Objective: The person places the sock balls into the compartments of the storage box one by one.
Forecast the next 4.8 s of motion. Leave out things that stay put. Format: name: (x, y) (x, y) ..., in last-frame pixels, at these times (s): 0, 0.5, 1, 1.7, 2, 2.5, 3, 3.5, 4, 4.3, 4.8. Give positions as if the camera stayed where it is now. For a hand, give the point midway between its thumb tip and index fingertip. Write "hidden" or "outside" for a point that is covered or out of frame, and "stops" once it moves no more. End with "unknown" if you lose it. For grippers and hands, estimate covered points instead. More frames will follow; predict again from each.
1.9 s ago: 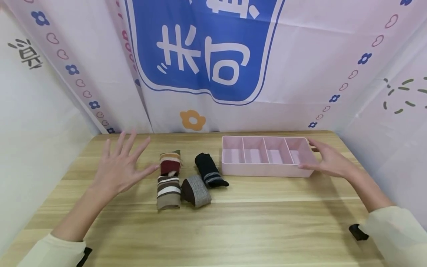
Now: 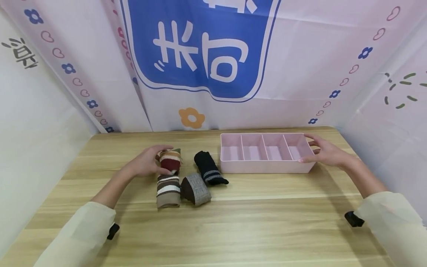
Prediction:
maroon and beige striped sock ball: (170, 161) (171, 160) (176, 154) (194, 149) (201, 147) (212, 145) (222, 142) (228, 141) (235, 139) (241, 138) (252, 139)
left hand: (167, 160) (166, 160) (170, 152) (187, 148) (194, 146) (204, 144) (215, 141) (222, 140) (229, 137) (235, 137) (246, 139)

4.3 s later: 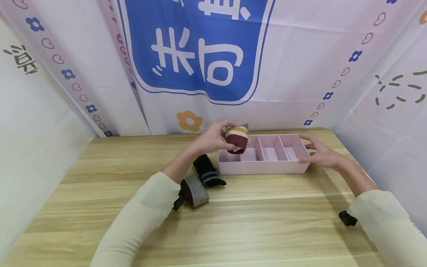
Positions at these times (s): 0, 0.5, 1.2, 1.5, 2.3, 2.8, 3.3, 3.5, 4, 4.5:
maroon and beige striped sock ball: (238, 139) (248, 141) (263, 142) (267, 145) (282, 142) (288, 142) (293, 145) (293, 147) (291, 151) (290, 152)
left hand: (232, 138) (242, 140) (258, 141) (262, 143) (277, 140) (283, 141) (288, 143) (288, 145) (288, 152) (282, 149)

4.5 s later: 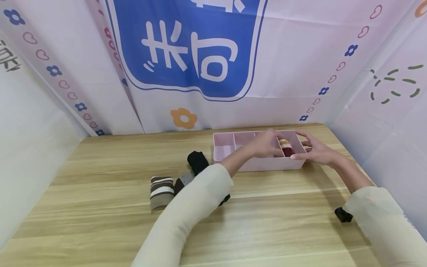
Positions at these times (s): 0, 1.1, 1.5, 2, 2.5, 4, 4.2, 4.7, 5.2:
black sock ball with grey stripes: (199, 164) (199, 164) (199, 164) (200, 173) (201, 172) (195, 161) (196, 158) (204, 155) (215, 154)
left hand: (278, 146) (216, 146) (198, 158) (198, 165) (198, 165) (192, 153) (193, 150) (203, 147) (212, 145)

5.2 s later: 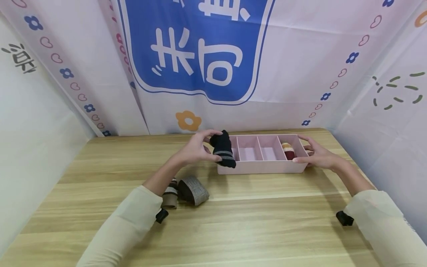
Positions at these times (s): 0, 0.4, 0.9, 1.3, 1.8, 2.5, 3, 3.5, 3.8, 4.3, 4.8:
black sock ball with grey stripes: (223, 149) (229, 148) (238, 146) (243, 146) (253, 146) (264, 144) (268, 143) (273, 144) (274, 146) (273, 147) (271, 148)
left hand: (216, 146) (222, 145) (230, 143) (235, 142) (246, 142) (257, 140) (261, 139) (265, 140) (266, 143) (265, 146) (266, 149)

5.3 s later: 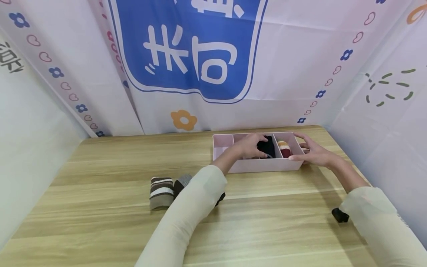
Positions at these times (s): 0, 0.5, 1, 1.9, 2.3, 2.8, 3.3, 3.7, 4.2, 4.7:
left hand: (261, 147) (256, 145) (241, 145) (194, 156) (174, 163) (162, 174) (156, 185) (157, 191) (157, 190) (153, 185)

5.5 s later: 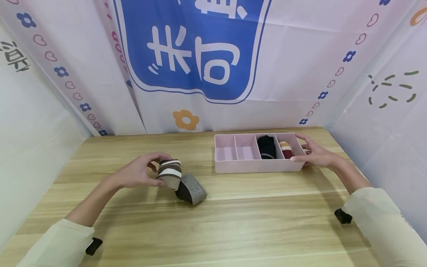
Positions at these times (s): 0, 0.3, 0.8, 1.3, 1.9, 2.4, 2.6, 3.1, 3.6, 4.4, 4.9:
brown and white striped sock ball: (169, 174) (174, 171) (182, 168) (189, 163) (202, 156) (209, 154) (212, 153) (225, 147) (233, 143) (244, 141) (246, 147)
left hand: (165, 172) (168, 169) (175, 166) (182, 161) (195, 155) (202, 153) (205, 152) (216, 146) (225, 142) (236, 140) (240, 144)

